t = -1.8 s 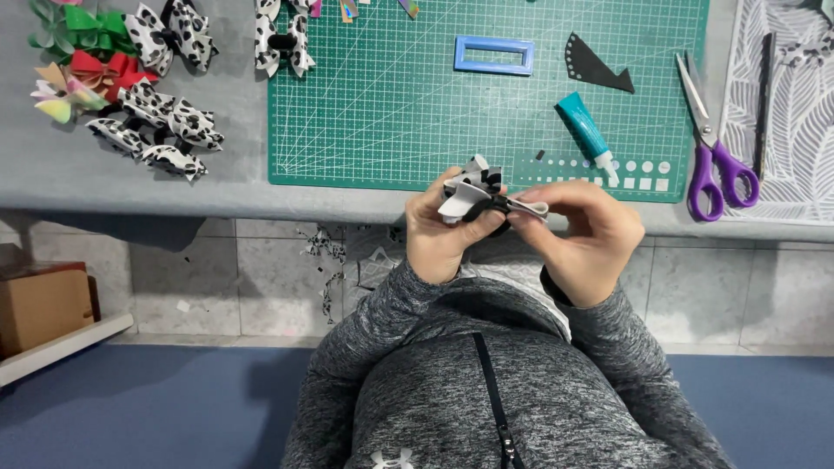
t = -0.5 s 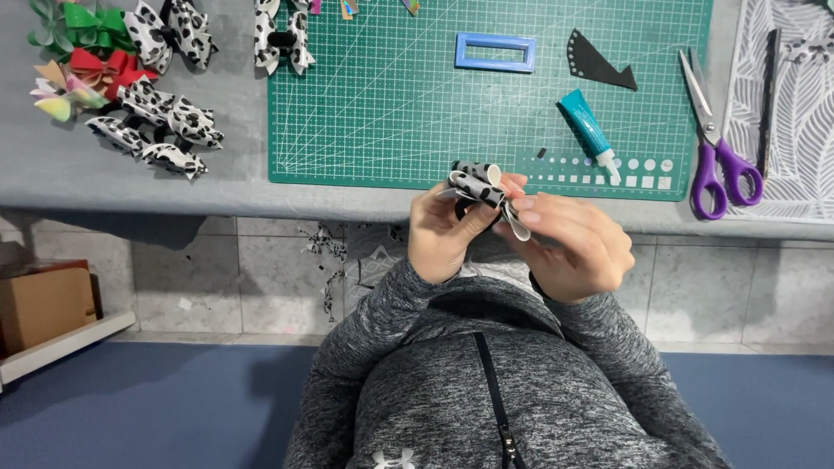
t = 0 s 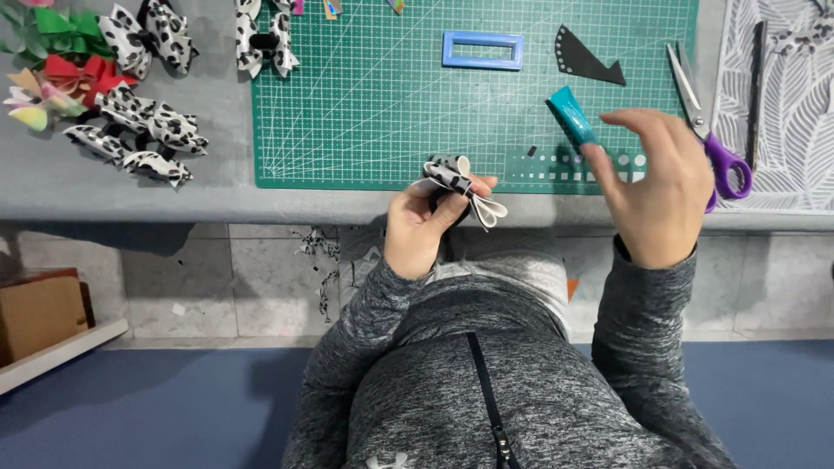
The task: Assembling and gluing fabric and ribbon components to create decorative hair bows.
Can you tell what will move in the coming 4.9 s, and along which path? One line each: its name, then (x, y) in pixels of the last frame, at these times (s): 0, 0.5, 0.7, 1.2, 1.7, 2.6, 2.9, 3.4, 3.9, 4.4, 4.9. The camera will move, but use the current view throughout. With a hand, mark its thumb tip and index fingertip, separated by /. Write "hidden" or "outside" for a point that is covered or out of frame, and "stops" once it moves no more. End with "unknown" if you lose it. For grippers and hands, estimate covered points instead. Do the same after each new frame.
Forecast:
cow-print bow with black hair tie: (460, 188) (458, 189) (461, 192) (463, 193) (463, 188) (458, 184) (459, 183) (461, 185) (460, 183) (475, 203) (486, 262)
tiny black fabric scrap: (530, 151) (530, 151) (530, 145) (526, 149) (510, 193) hidden hidden hidden (476, 204) (541, 197) hidden
left hand: (463, 195)/(476, 188) (462, 195)/(474, 190) (464, 199)/(477, 193) (468, 201)/(479, 195) (468, 198)/(473, 179) (468, 202)/(468, 178) (467, 203)/(468, 179) (471, 203)/(471, 181) (470, 202)/(471, 182) (473, 211)/(487, 203) (483, 270)/(500, 259)
right hand: (592, 143)/(616, 122) (550, 145)/(565, 141) (535, 150)/(548, 139) (534, 151)/(543, 142) (526, 191)/(559, 170) (488, 196)/(536, 209) (490, 197)/(538, 209) (492, 196)/(540, 211) (501, 197)/(545, 213) (561, 189)/(622, 200) (486, 241)/(478, 229)

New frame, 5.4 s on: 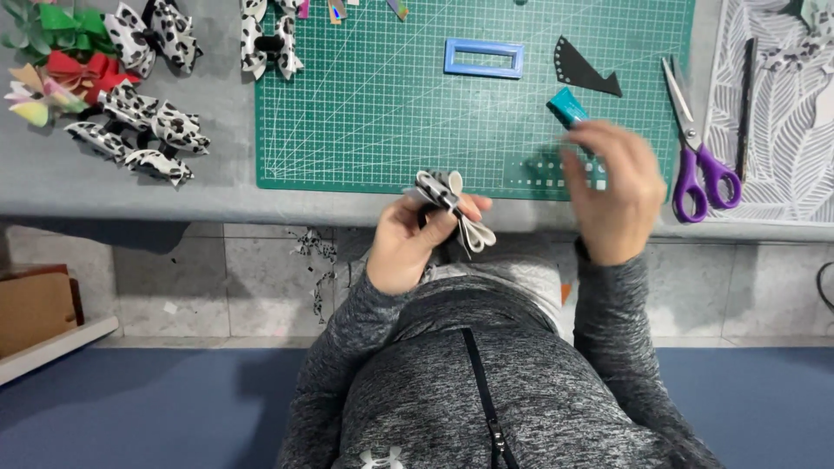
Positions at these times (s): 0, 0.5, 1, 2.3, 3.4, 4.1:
cow-print bow with black hair tie: (451, 208) (445, 149) (449, 131) stops
teal glue tube: (571, 112) (606, 110) (626, 95) stops
left hand: (451, 214)/(466, 210) (443, 158)/(460, 153) (451, 137)/(463, 131) stops
right hand: (565, 152)/(570, 137) (605, 138)/(616, 123) (498, 166)/(514, 155) (488, 171)/(507, 166) (497, 166)/(508, 159) (497, 170)/(507, 160)

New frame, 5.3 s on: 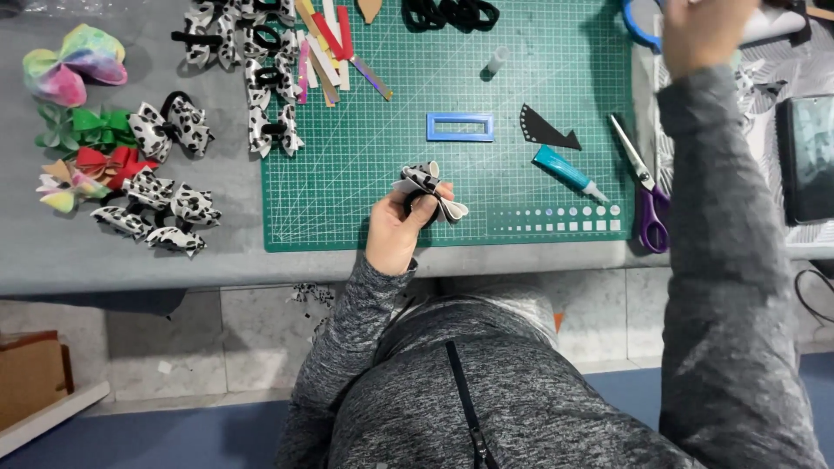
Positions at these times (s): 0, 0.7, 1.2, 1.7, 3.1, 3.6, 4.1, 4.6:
cow-print bow with black hair tie: (429, 190) (419, 201) (374, 202) (378, 202) (388, 194) stops
long black fabric strip: hidden (526, 141) (454, 179) (461, 184) (477, 192) stops
left hand: (432, 198)/(441, 192) (419, 207)/(431, 201) (374, 209)/(385, 199) (377, 210)/(389, 200) (390, 200)/(400, 191) stops

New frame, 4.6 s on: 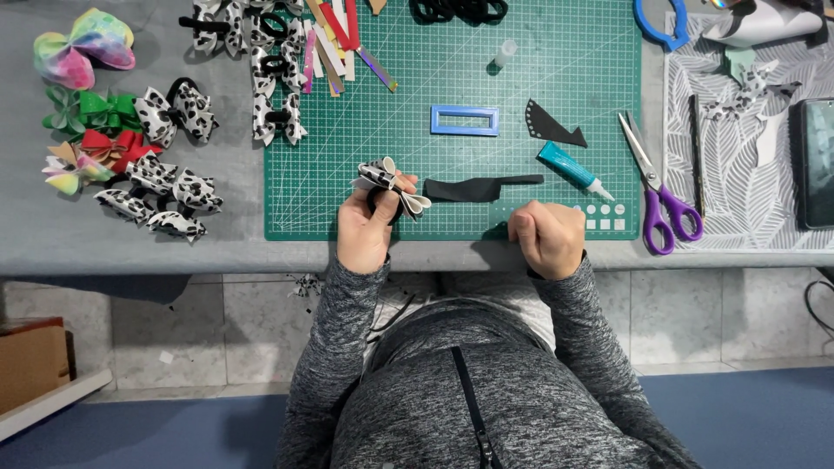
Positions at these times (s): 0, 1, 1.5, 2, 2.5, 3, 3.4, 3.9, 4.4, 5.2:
right hand: (517, 208)/(519, 228) (514, 208)/(517, 229) (500, 214)/(514, 212) (493, 216)/(513, 217) (494, 212)/(511, 206) (493, 213)/(508, 209) (502, 208)/(513, 201) stops

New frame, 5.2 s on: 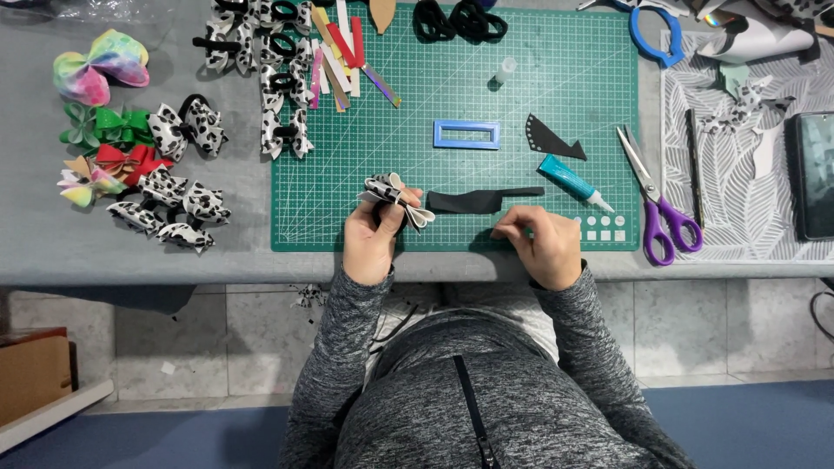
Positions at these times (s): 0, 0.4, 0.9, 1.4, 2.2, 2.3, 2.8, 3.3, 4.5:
right hand: (497, 224)/(509, 214) (508, 223)/(514, 227) (505, 231)/(513, 240) (501, 229)/(511, 236) (501, 229)/(510, 236) (502, 228)/(511, 235) (490, 239)/(512, 232) stops

